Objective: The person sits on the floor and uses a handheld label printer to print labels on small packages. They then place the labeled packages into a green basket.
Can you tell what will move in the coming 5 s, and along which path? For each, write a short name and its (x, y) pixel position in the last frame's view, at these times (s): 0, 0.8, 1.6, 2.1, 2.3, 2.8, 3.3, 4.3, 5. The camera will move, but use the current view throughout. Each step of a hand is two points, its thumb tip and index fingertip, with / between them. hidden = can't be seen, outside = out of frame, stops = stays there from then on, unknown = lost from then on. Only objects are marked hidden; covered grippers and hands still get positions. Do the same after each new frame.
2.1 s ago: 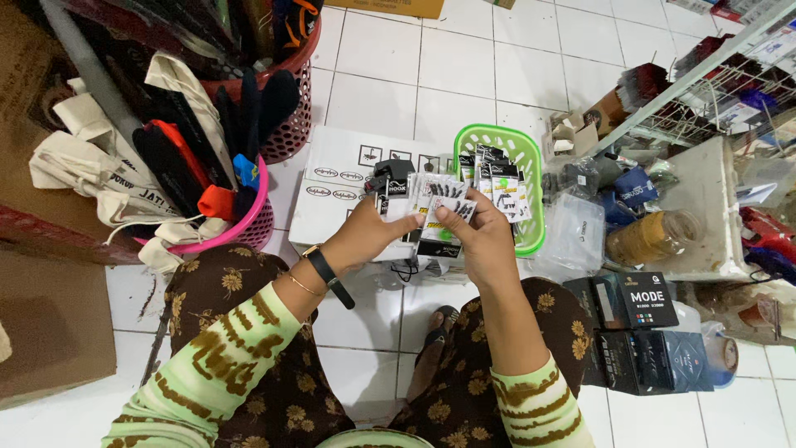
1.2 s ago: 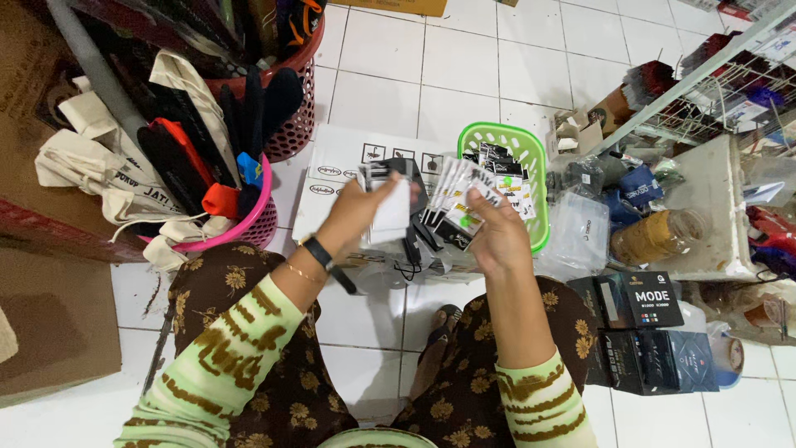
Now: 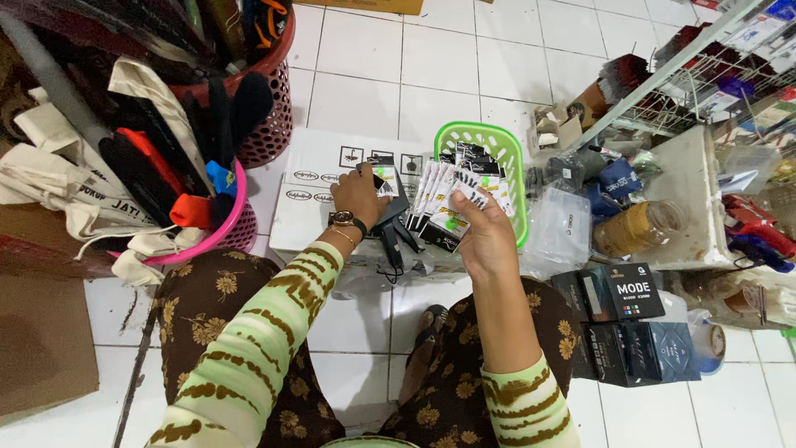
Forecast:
black handheld label gun: (393, 218) (393, 218) (393, 218) (393, 218) (393, 218) (393, 218) (393, 218) (369, 226) (379, 199)
large bunch of black-and-white packets: (445, 204) (439, 207) (433, 210) (432, 210) (426, 208) (415, 217) (383, 202) (351, 187) (322, 169)
small bunch of black-and-white packets: (382, 178) (364, 169) (321, 190) (327, 195) (316, 202) stops
left hand: (390, 199)/(366, 170) (360, 174)/(353, 171) (315, 179)/(294, 179) (323, 178)/(296, 170) (336, 142)/(320, 139) (410, 190)/(427, 178) (387, 205)/(383, 197) (367, 179)/(357, 171) (329, 153)/(339, 161)
right hand: (462, 197)/(468, 187) (454, 198)/(461, 187) (445, 203)/(451, 192) (444, 203)/(450, 192) (439, 202)/(445, 189) (409, 216)/(420, 197) (401, 208)/(400, 197) (374, 243)/(402, 228) (385, 238)/(390, 221)

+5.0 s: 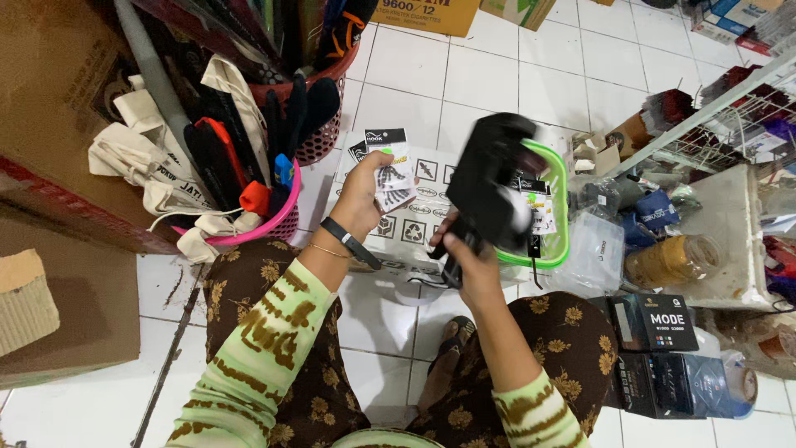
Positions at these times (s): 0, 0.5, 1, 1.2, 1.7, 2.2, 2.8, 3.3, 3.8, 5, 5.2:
black handheld label gun: (489, 187) (485, 256) (464, 240) (520, 235) (673, 257) (726, 254) (551, 245) (509, 236) (659, 243) (504, 246) (519, 234)
large bunch of black-and-white packets: (388, 168) (410, 162) (418, 164) (420, 171) (490, 182) (520, 154) (449, 163) (445, 148) (529, 172) (474, 136) (473, 128)
left hand: (398, 154)/(403, 162) (411, 174)/(399, 166) (433, 172)/(423, 165) (437, 168)/(427, 161) (499, 181)/(472, 178) (545, 151)/(517, 169) (468, 165)/(453, 155) (460, 149)/(448, 141) (540, 176)/(520, 162) (495, 155)/(480, 141) (499, 144)/(483, 132)
right hand: (445, 235)/(449, 221) (459, 278)/(466, 275) (447, 272)/(451, 272) (459, 252)/(474, 247) (576, 250)/(555, 255) (587, 254)/(570, 256) (485, 262)/(497, 253) (466, 261)/(476, 254) (557, 251)/(542, 260) (471, 278)/(486, 284) (470, 267)/(490, 257)

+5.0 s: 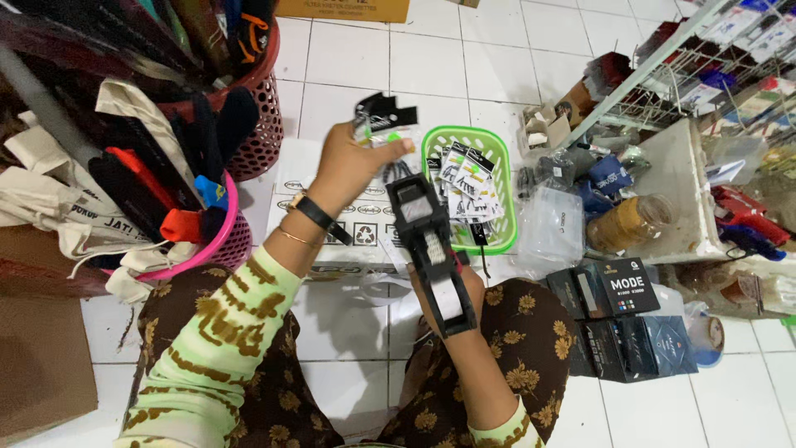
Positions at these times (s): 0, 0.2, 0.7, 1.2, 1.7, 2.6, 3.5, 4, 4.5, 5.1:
black handheld label gun: (427, 246) (438, 233) (533, 229) (533, 227) (454, 246) (537, 231) (535, 231) (527, 227) (438, 243) (388, 227)
large bunch of black-and-white packets: (387, 132) (383, 123) (454, 154) (434, 116) (384, 137) (443, 148) (429, 170) (420, 167) (404, 146) (344, 160)
left hand: (411, 149)/(396, 136) (412, 138)/(395, 127) (469, 167)/(447, 154) (452, 122)/(451, 129) (406, 138)/(390, 139) (459, 156)/(444, 149) (441, 189)/(426, 184) (433, 160)/(426, 161) (416, 138)/(440, 137) (350, 146)/(365, 143)
right hand: (414, 279)/(431, 282) (409, 268)/(431, 254) (481, 242)/(473, 255) (481, 241)/(474, 243) (426, 261)/(439, 264) (479, 245)/(473, 253) (479, 244)/(470, 251) (473, 247)/(468, 247) (423, 268)/(420, 276) (374, 272)/(393, 264)

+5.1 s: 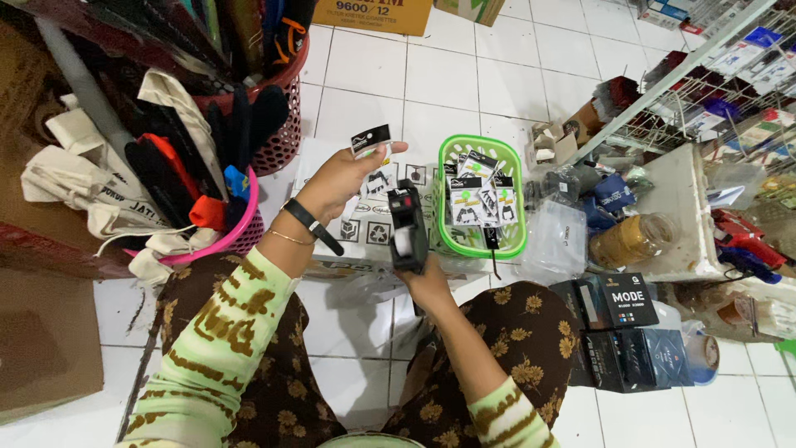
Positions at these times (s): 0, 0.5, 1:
black handheld label gun: (407, 227) (401, 206) (399, 210)
large bunch of black-and-white packets: (374, 159) (333, 172) (348, 172)
left hand: (382, 147)/(395, 145) (348, 169)/(341, 158) (345, 160)/(348, 152)
right hand: (393, 268)/(409, 262) (395, 240)/(420, 234) (379, 238)/(412, 229)

